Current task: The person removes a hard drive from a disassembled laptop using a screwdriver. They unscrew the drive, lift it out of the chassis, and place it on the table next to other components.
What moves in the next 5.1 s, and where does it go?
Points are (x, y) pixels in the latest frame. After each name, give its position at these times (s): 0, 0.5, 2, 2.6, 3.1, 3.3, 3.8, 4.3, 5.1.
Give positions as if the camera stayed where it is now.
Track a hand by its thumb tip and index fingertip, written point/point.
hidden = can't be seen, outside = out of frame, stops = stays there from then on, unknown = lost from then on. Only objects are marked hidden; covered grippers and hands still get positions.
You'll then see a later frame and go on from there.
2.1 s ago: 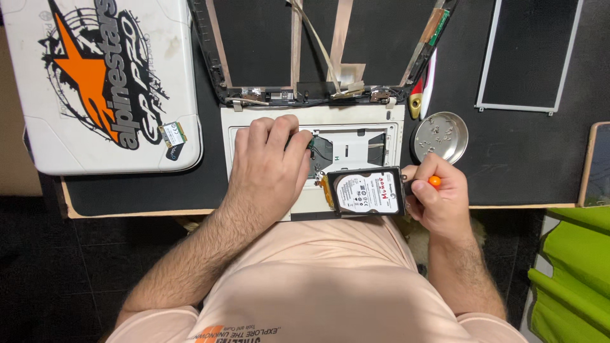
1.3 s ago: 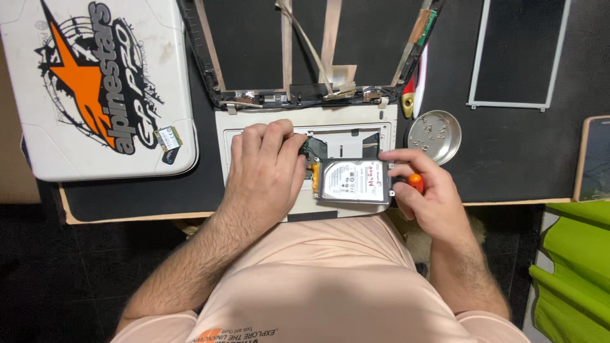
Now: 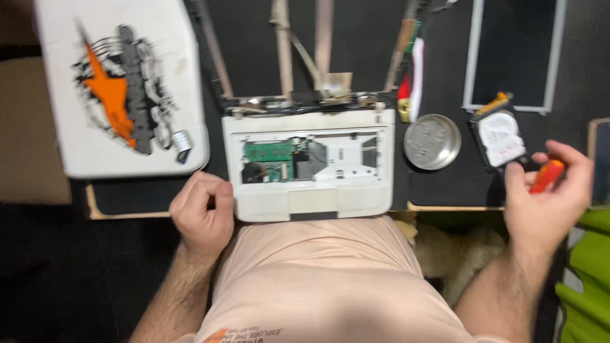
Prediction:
orange and red screwdriver: (544, 178) hidden (505, 184) (510, 182) (507, 190) (503, 197) (441, 118) (427, 119) (424, 108)
round metal dish of screws: (432, 142) (431, 141) (443, 134) stops
left hand: (221, 181)/(221, 199) (230, 164)/(229, 160) (470, 143)/(469, 140) (478, 153)/(474, 156) (472, 180)/(458, 191) (409, 200)/(395, 211) (291, 171)/(271, 144) (295, 170)/(270, 134) (288, 164)/(268, 132)
right hand: (521, 163)/(550, 146) (413, 160)/(438, 120) (489, 179)/(514, 161) (491, 175)/(512, 163) (502, 180)/(511, 168) (522, 194)/(509, 178) (420, 116)/(449, 107) (407, 118)/(427, 111) (421, 104)/(433, 102)

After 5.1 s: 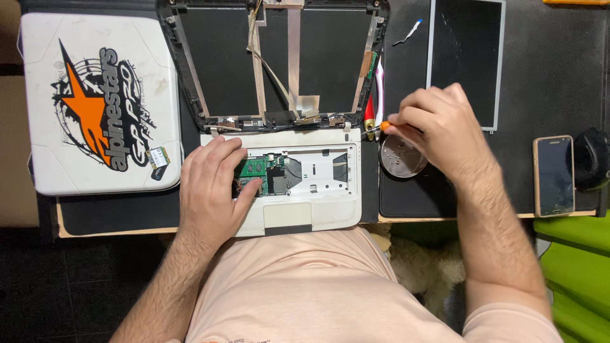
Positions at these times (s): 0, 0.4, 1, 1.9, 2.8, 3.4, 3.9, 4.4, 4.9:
orange and red screwdriver: (389, 128) (376, 107) (373, 114) (381, 203) (373, 215) hidden hidden (373, 220) (287, 167)
disassembled white laptop: (281, 170) (281, 165) (281, 165) (280, 167) (280, 167) (280, 167) (280, 167) (282, 168) (296, 161)
left hand: (264, 179)/(245, 149) (260, 175)/(243, 149) (259, 174)/(244, 151) (254, 229)/(222, 169) (255, 232)/(222, 168) (256, 232)/(222, 168) (257, 230)/(223, 166) (257, 230)/(221, 166) (236, 240)/(212, 203)
right hand: (386, 124)/(396, 123) (374, 108)/(379, 102) (384, 111)/(379, 109) (389, 214)/(381, 198) (388, 227)/(376, 212) (384, 228)/(379, 223) (375, 226)/(370, 214) (383, 228)/(373, 218) (273, 185)/(290, 152)

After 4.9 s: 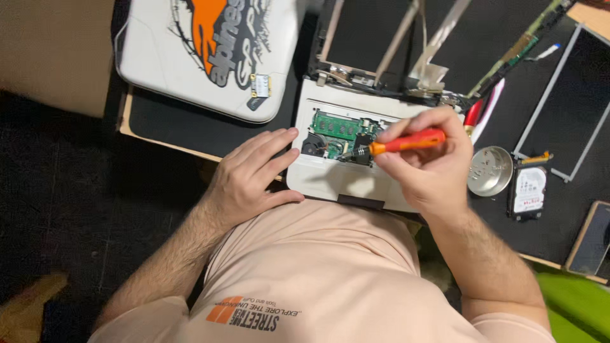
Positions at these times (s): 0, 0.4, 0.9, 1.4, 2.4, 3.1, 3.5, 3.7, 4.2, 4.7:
orange and red screwdriver: (402, 144) (309, 150) (296, 167) (295, 165) (229, 203) (248, 179) (268, 172) (266, 174) (267, 172) hidden
left hand: (308, 198)/(296, 152) (288, 180)/(271, 141) (288, 180)/(270, 143) (290, 178)/(270, 143) (261, 159)/(270, 139) (247, 184)/(246, 183) (252, 178)/(254, 186) (258, 178)/(263, 168) (254, 176)/(262, 170) (263, 184)/(270, 188)
right hand: (377, 157)/(412, 131) (295, 157)/(297, 136) (276, 171)/(285, 163) (276, 172)/(286, 160) (233, 188)/(233, 186) (315, 177)/(320, 161) (338, 208)/(351, 178) (336, 205)/(350, 176) stops

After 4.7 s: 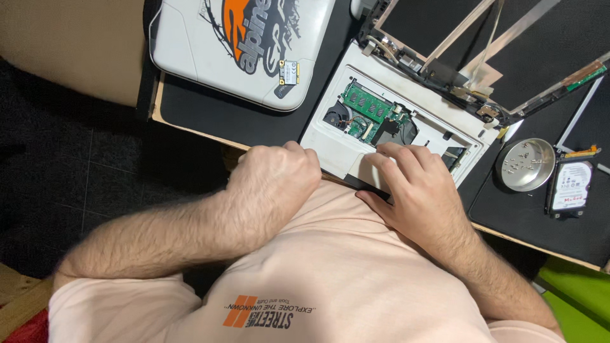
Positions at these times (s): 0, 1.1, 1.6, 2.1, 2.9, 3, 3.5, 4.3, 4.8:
orange and red screwdriver: hidden (291, 165) (308, 135) (298, 140) (284, 146) (288, 156) (325, 166) (325, 178) (326, 184)
left hand: (286, 169)/(293, 173) (282, 174)/(287, 164) (301, 140)/(290, 144) (307, 141)/(297, 142) (302, 147)/(299, 141) (318, 159)/(319, 156) (353, 172)/(348, 177) (350, 173)/(346, 177) (351, 183)/(348, 188)
right hand: (358, 192)/(374, 158) (359, 195)/(374, 155) (368, 203)/(376, 154) (368, 203)/(377, 156) (363, 199)/(381, 167) (362, 188)/(359, 173) (362, 174)/(363, 171) (374, 167)/(366, 171) (368, 187)/(368, 181)

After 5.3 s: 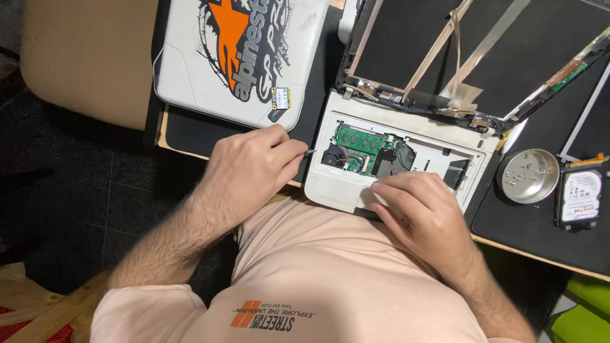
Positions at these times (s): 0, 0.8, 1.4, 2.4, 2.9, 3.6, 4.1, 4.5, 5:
orange and red screwdriver: (306, 152) (310, 148) (312, 146) (306, 147) (277, 149) (371, 197) (435, 230) (437, 219) (396, 209)
left hand: (298, 154)/(298, 155) (306, 156)/(311, 160) (303, 144)/(301, 148) (300, 146)/(302, 146) (288, 141)/(292, 143) (360, 212)/(370, 163) (364, 217)/(369, 176) (365, 208)/(370, 164) (356, 200)/(361, 165)
right hand: (376, 200)/(373, 189) (379, 203)/(375, 195) (381, 214)/(380, 195) (362, 217)/(385, 180) (364, 218)/(386, 180) (371, 200)/(360, 189) (424, 206)/(425, 201) (414, 216)/(426, 210) (373, 205)/(394, 204)

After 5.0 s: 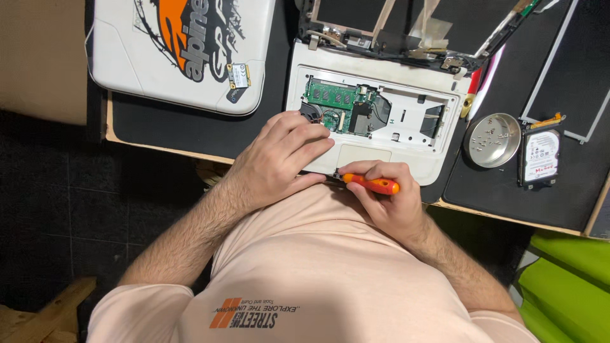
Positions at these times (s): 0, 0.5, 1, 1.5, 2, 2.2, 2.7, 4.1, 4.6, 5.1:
orange and red screwdriver: (370, 183) (338, 220) (356, 212) (432, 203) (426, 218) (418, 224) (467, 226) hidden hidden hidden
left hand: (329, 178)/(332, 141) (328, 175)/(333, 142) (327, 172)/(334, 143) (345, 177)/(348, 139) (345, 176)/(348, 141) (346, 175)/(353, 139) (348, 177)/(346, 144) (318, 172)/(315, 141) (317, 178)/(301, 151) (318, 178)/(302, 147)
right hand: (346, 181)/(367, 178) (325, 229)/(321, 210) (336, 204)/(330, 201) (406, 194)/(425, 192) (400, 202)/(414, 206) (395, 206)/(405, 209) (441, 222)/(432, 210) (393, 184)/(403, 144) (397, 185)/(407, 145) (399, 185)/(409, 148)

